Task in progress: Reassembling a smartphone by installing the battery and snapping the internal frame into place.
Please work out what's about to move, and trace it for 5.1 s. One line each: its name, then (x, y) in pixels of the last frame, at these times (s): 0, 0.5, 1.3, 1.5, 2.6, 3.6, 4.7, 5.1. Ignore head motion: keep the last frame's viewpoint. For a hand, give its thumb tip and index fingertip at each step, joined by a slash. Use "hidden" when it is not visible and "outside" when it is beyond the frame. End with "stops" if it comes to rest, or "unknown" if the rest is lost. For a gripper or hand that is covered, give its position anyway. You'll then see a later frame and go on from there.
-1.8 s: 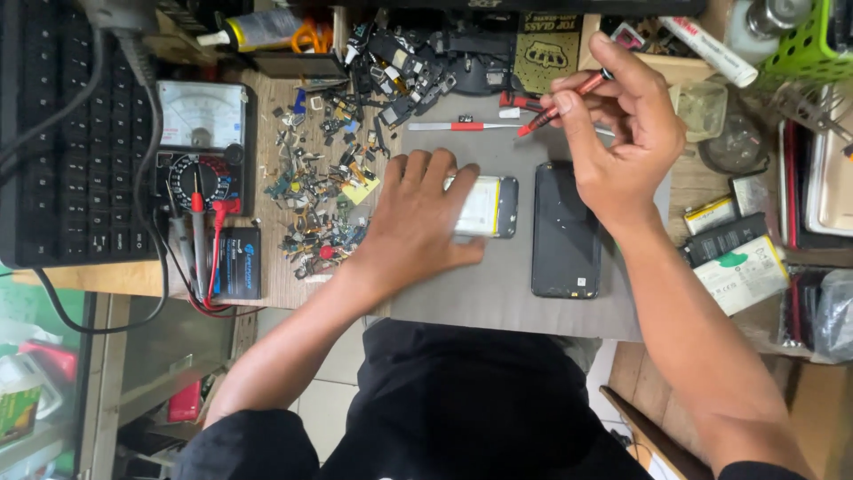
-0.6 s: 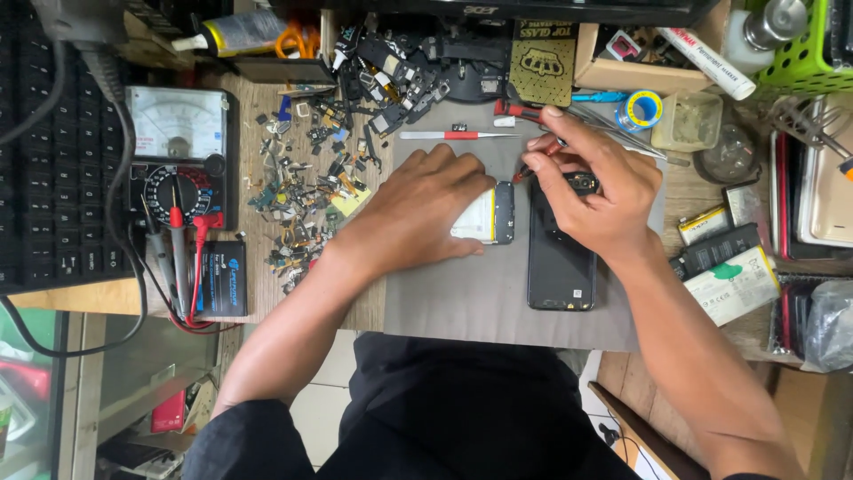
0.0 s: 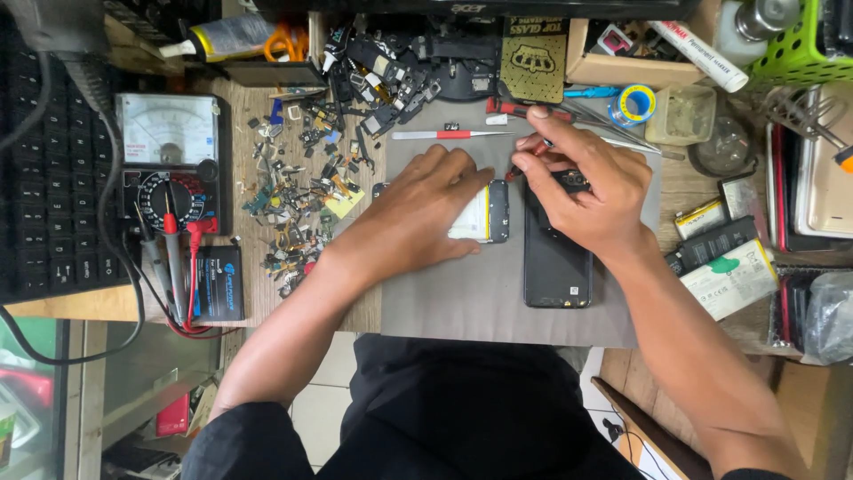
red precision screwdriver: (530, 157) (507, 176) (514, 173) (508, 173) (524, 169) (530, 162) (543, 153) (604, 131)
left hand: (474, 249)/(491, 174) (473, 247)/(485, 190) (478, 246)/(491, 196) (475, 245)/(488, 196) (477, 194)/(488, 188) (468, 170)/(475, 168) (499, 189)/(502, 177) (527, 203)/(525, 195)
right hand: (520, 146)/(537, 118) (512, 165)/(508, 153) (513, 163)/(510, 147) (519, 165)/(517, 153) (525, 156)/(528, 131) (530, 157)/(527, 124) (533, 156)/(549, 110) (599, 120)/(661, 62)

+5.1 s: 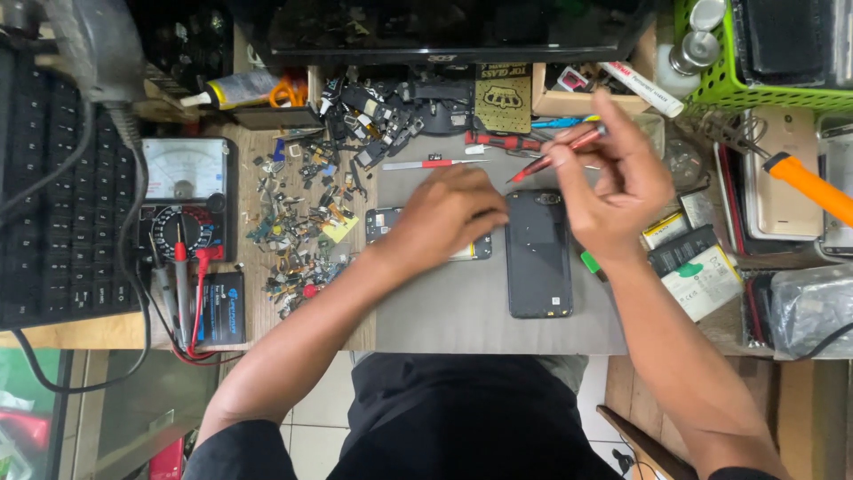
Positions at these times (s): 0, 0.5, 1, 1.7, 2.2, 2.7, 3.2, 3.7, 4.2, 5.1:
red precision screwdriver: (560, 153) (551, 167) (495, 180) (480, 185) (481, 183) (484, 176) (484, 177) (488, 178) (495, 173) (581, 141)
left hand: (504, 221)/(503, 214) (468, 197)/(472, 191) (458, 209)/(464, 203) (455, 206)/(464, 201) (455, 205)/(464, 202) (457, 206)/(464, 203) (457, 205)/(464, 203) (459, 205)/(466, 204) (460, 207)/(467, 204) (515, 217)/(523, 196)
right hand: (556, 145)/(598, 95) (553, 161)/(586, 121) (487, 173)/(495, 141) (476, 180)/(474, 154) (469, 183)/(464, 151) (487, 177)/(485, 135) (481, 180)/(480, 147) (477, 186)/(475, 152) (495, 175)/(490, 129) (583, 129)/(641, 76)

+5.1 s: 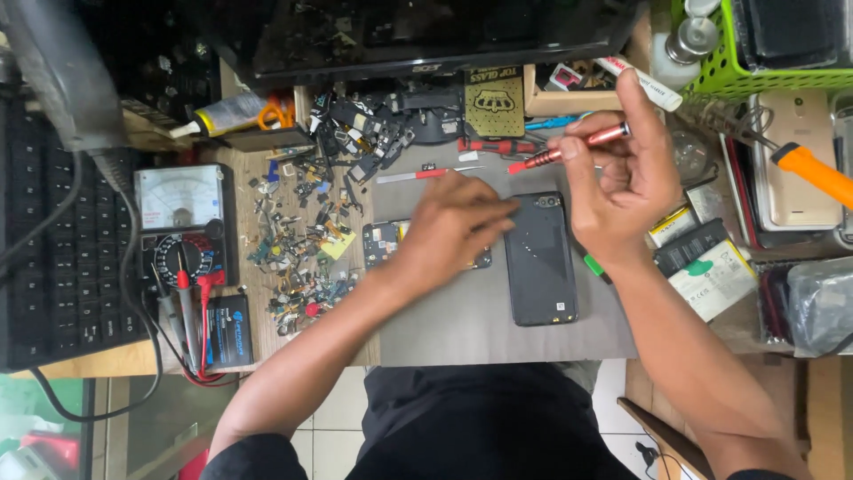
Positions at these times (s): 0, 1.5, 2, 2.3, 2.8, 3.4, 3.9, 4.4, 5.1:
red precision screwdriver: (570, 148) (464, 223) (462, 232) (461, 237) (473, 219) (479, 217) stops
left hand: (511, 226)/(518, 204) (455, 218)/(463, 210) (455, 220)/(461, 214) (456, 221)/(463, 215) (454, 208)/(460, 195) (718, 471)/(804, 450) (461, 341)/(474, 366) (478, 280)/(469, 207) (472, 251)/(470, 227)
right hand: (572, 135)/(628, 79) (467, 216)/(454, 200) (471, 235)/(452, 231) (461, 239)/(443, 209) (468, 222)/(462, 201) (470, 222)/(460, 204) (474, 219)/(466, 208) (480, 219)/(469, 195) (487, 219)/(472, 194)

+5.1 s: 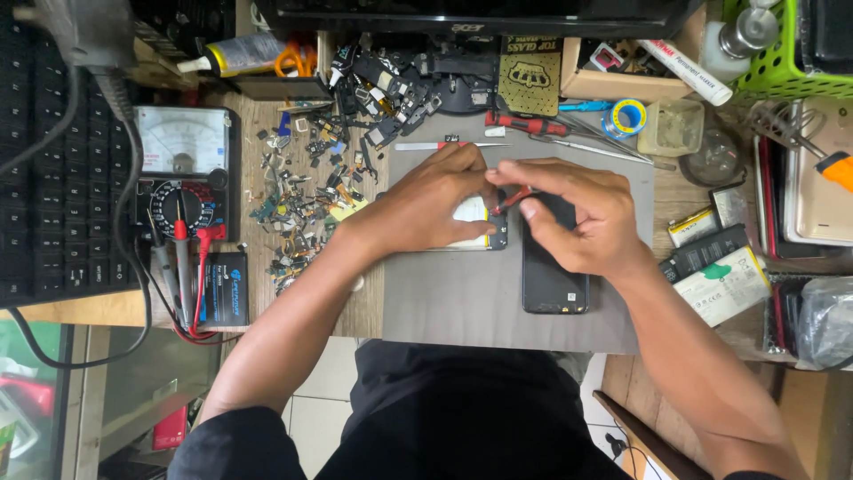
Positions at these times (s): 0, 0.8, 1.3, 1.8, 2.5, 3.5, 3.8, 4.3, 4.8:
red precision screwdriver: (516, 196) (526, 190) (604, 159) (516, 212) (515, 197) (499, 205) (507, 211) (510, 199) (512, 205)
left hand: (490, 231)/(490, 206) (494, 217)/(491, 209) (541, 229)/(553, 201) (474, 234)/(490, 196) (473, 232)/(498, 190) (473, 232)/(495, 192) (473, 232)/(490, 198) stops
right hand: (517, 198)/(506, 170) (520, 189)/(521, 164) (611, 145)/(659, 98) (518, 199)/(516, 180) (520, 182)/(515, 166) (504, 202)/(496, 197) (501, 214)/(487, 189) (513, 199)/(512, 177) (509, 211)/(498, 186)

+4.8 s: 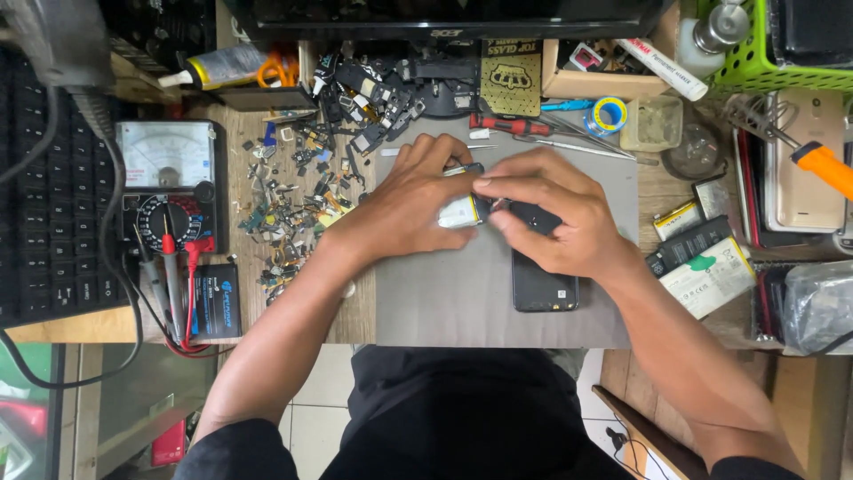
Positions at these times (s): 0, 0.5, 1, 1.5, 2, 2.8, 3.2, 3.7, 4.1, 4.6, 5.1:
red precision screwdriver: (497, 204) (503, 192) (503, 200) (580, 151) (514, 190) (483, 205) (484, 207) (476, 217) (474, 216) (484, 202) (489, 204)
left hand: (467, 233)/(479, 199) (482, 227)/(488, 206) (486, 229)/(485, 208) (516, 225)/(520, 209) (476, 192)/(481, 189) (476, 209)/(478, 206) (476, 209)/(481, 202) (474, 212)/(475, 206) (480, 209)/(480, 206) stops
right hand: (494, 209)/(482, 185) (497, 196)/(493, 169) (496, 204)/(487, 171) (570, 141)/(611, 88) (507, 184)/(518, 147) (491, 197)/(482, 179) (484, 203)/(482, 182) (482, 220)/(458, 189) (480, 217)/(464, 198) (495, 205)/(492, 172) (493, 200)/(488, 172)

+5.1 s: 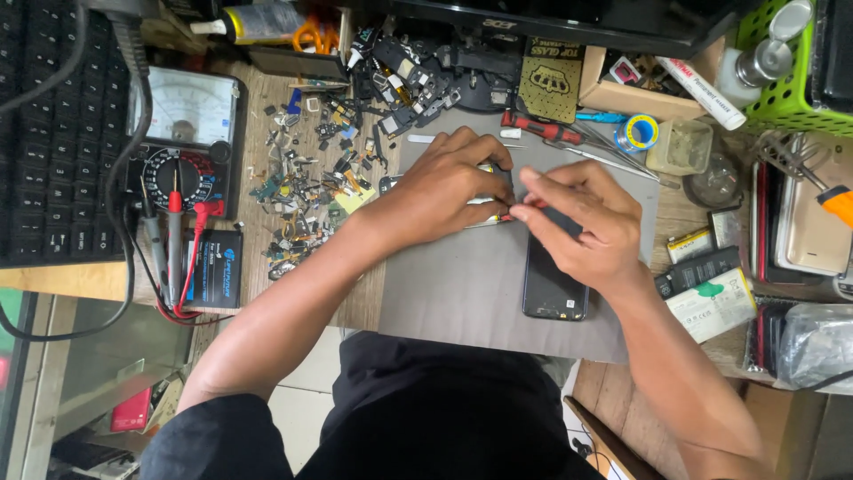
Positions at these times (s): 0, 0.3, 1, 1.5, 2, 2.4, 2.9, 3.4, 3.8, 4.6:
opened smartphone with white battery: (449, 199) (448, 198) (447, 196) (449, 198) (449, 198) (449, 198) (449, 198) (466, 206) (464, 182) (489, 185)
red precision screwdriver: (520, 205) (522, 204) (628, 160) (596, 185) (607, 162) hidden hidden hidden (657, 229) (657, 229)
metal tweezers with red grip: (465, 143) (465, 143) (465, 143) (465, 143) (465, 143) (463, 140) (516, 130) (622, 121) (651, 142) (632, 155)
left hand: (501, 211)/(506, 206) (501, 209)/(506, 206) (547, 238)/(547, 224) (568, 267)/(575, 260) (462, 93)/(461, 94) (449, 114)/(447, 112) (438, 91)/(434, 85) (492, 245)/(500, 163) (509, 192)/(479, 99) (502, 137)/(486, 99)
right hand: (525, 201)/(528, 172) (519, 206)/(522, 174) (624, 148)/(687, 73) (604, 200)/(592, 167) (588, 171)/(583, 146) (505, 149)/(496, 143) (536, 150)/(528, 138) (581, 132)/(592, 113) (616, 135)/(617, 125) (597, 145)/(601, 137)

